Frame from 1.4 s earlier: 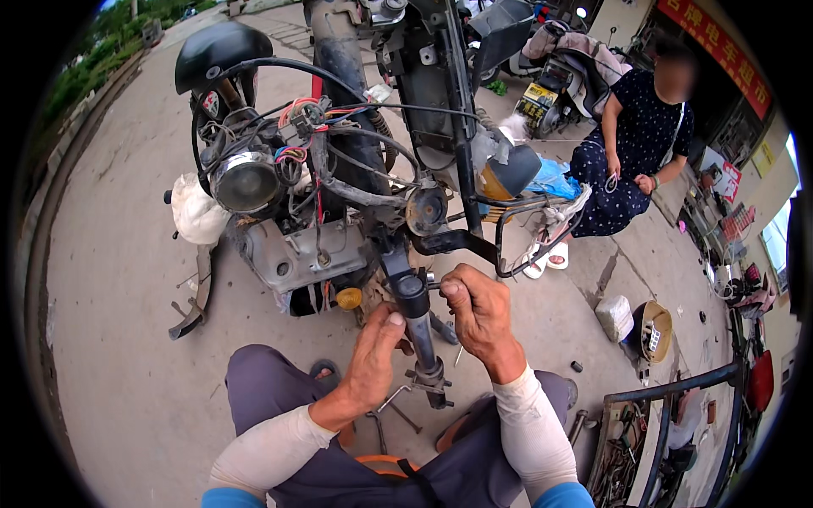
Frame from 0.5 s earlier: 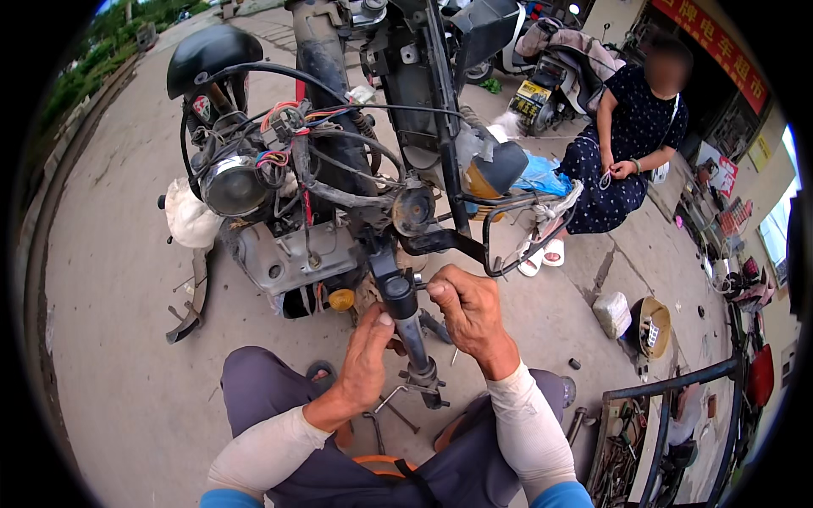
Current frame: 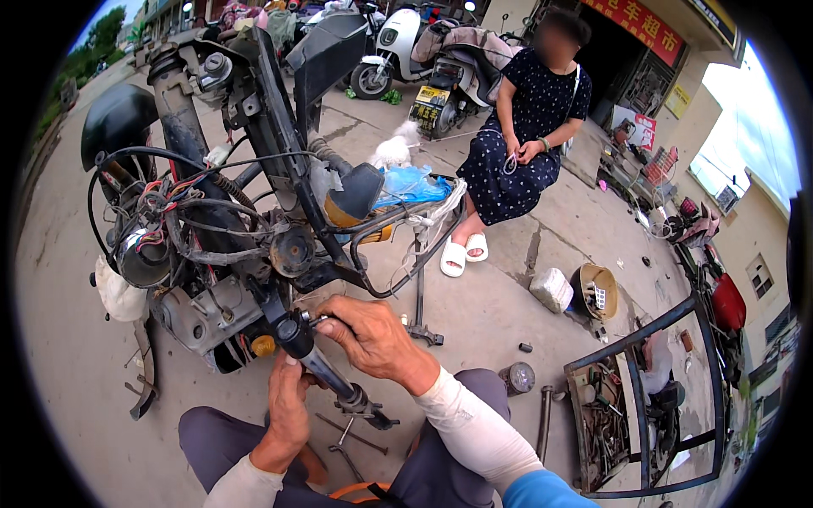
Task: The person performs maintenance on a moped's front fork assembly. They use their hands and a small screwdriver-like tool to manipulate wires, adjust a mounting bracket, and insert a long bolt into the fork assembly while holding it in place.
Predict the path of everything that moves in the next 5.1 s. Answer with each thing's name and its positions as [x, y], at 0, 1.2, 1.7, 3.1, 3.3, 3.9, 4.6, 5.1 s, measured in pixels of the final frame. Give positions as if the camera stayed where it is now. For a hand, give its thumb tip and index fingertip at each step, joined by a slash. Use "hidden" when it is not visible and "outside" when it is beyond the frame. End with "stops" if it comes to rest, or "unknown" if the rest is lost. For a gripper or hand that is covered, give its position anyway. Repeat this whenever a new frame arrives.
dark L-shaped hex key: [325, 319] [347, 321] [324, 319] [351, 345] [348, 345] [345, 324] [344, 316] [357, 315]
silver socket-head bolt: [315, 321] [321, 321] [311, 322] [313, 324] [314, 323] [318, 324] [325, 318] [328, 310]
left hand: [290, 354]/[309, 341] [296, 355]/[317, 339] [288, 358]/[307, 338] [303, 371]/[306, 327] [312, 372]/[320, 337] [316, 370]/[333, 350] [324, 361]/[339, 345] [327, 352]/[340, 338]
right hand: [319, 325]/[322, 316] [328, 322]/[321, 308] [320, 322]/[323, 317] [335, 326]/[325, 304] [331, 323]/[324, 306] [334, 325]/[331, 307] [347, 311]/[334, 301] [347, 303]/[337, 299]

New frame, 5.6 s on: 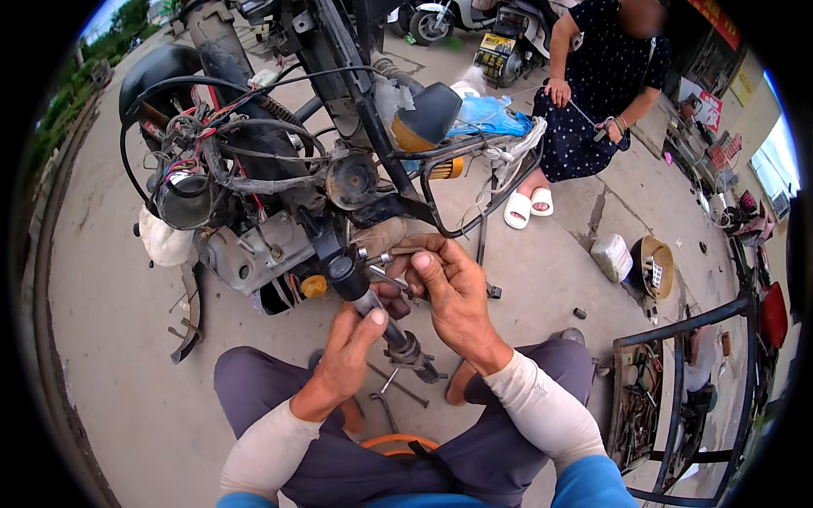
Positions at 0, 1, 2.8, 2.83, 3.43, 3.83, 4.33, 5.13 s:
dark L-shaped hex key: [409, 251] [405, 252] [394, 254] [396, 255] [400, 260] [399, 264] [383, 257] [382, 259]
left hand: [380, 311]/[394, 292] [384, 315]/[400, 299] [387, 317]/[395, 304] [387, 317]/[394, 305] [402, 317]/[407, 311] stops
right hand: [416, 253]/[404, 246] [411, 256]/[400, 244] [406, 248]/[399, 241] [406, 247]/[399, 240] [382, 268]/[382, 255] [382, 274]/[382, 250] [379, 262]/[385, 254] [381, 261]/[392, 259]

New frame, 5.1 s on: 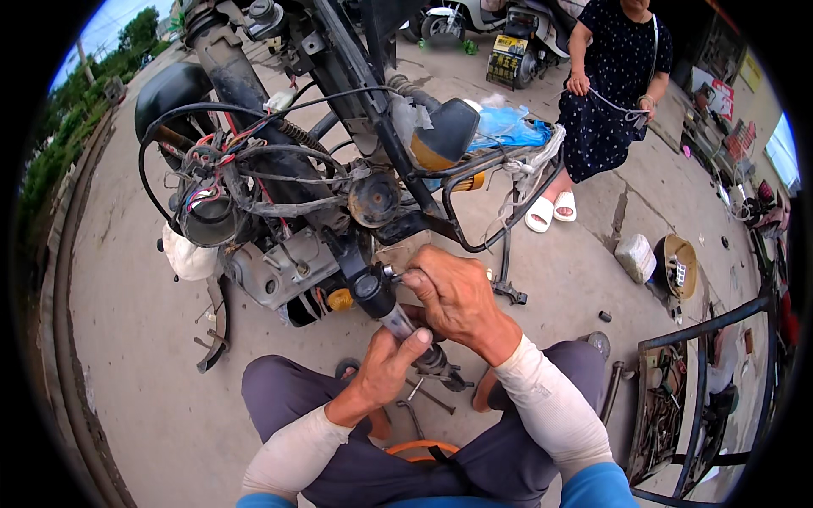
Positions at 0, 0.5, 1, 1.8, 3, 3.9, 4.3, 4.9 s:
dark L-shaped hex key: [406, 274] [420, 274] [426, 275] [422, 273] [416, 273] [421, 276] [420, 273] [409, 273]

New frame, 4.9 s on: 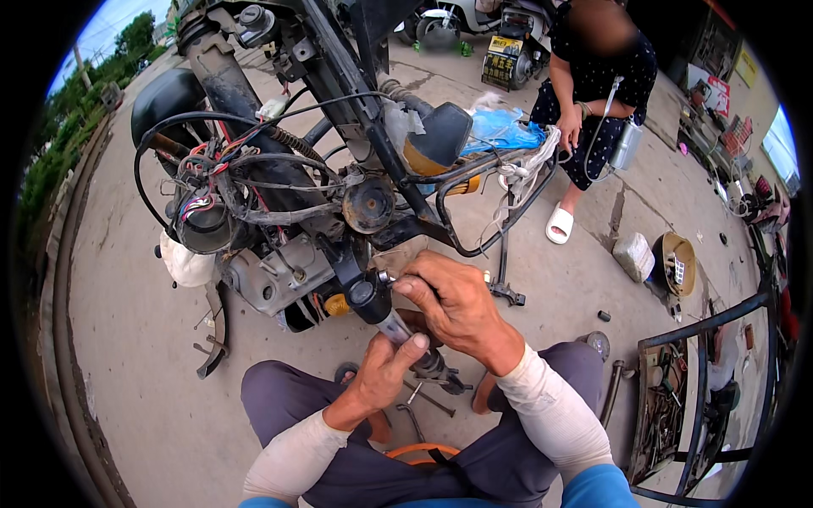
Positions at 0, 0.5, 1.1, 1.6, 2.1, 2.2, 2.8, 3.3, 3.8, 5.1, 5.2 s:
dark L-shaped hex key: [406, 277] [412, 281] [399, 276] [390, 278] [397, 278] [402, 283] [402, 286] [399, 288] [400, 285] [412, 281] [398, 284]
left hand: [425, 336]/[432, 326] [419, 339]/[422, 332] [415, 337]/[420, 325] [418, 339]/[423, 319] [410, 345]/[415, 325] [410, 345]/[415, 321] [410, 346]/[414, 317] [407, 348]/[412, 322] [407, 350]/[408, 312] [397, 336]/[393, 302] [385, 336]/[383, 296]

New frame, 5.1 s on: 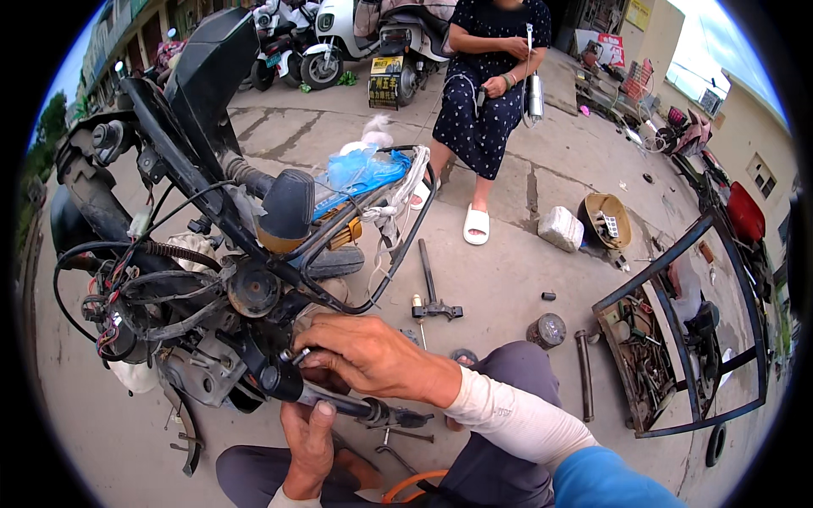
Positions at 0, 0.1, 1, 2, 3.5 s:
dark L-shaped hex key: [316, 349] [304, 356] [304, 352] [307, 352] [382, 370]
left hand: [323, 404]/[314, 368] [310, 408]/[301, 366] [313, 406]/[305, 361] [310, 407]/[304, 361] [313, 401]/[310, 350]
right hand: [313, 363]/[301, 346] [307, 366]/[293, 349] [304, 360]/[319, 355] [302, 365]/[296, 348] [342, 338]/[338, 327]

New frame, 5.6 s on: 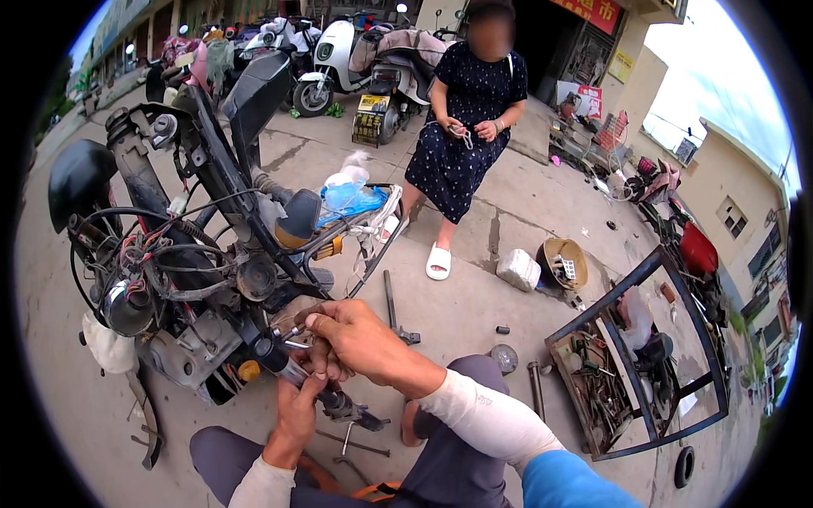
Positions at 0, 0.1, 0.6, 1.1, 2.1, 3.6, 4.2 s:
dark L-shaped hex key: [310, 325] [308, 326] [313, 325] [304, 337] [312, 333] [336, 348] [299, 332]
silver socket-head bolt: [292, 333] [290, 334] [291, 336] [288, 342] [292, 339] [261, 350] [270, 344]
left hand: [324, 372]/[314, 367] [324, 371]/[315, 366] [326, 373]/[326, 360] [325, 379]/[325, 364] [328, 375]/[332, 366] [249, 389]/[255, 343] [254, 384]/[261, 338]
right hand: [310, 315]/[299, 335] [309, 314]/[297, 331] [317, 327]/[305, 317] [299, 343]/[292, 329] [305, 340]/[297, 328] [342, 354]/[337, 345] [309, 334]/[301, 328]

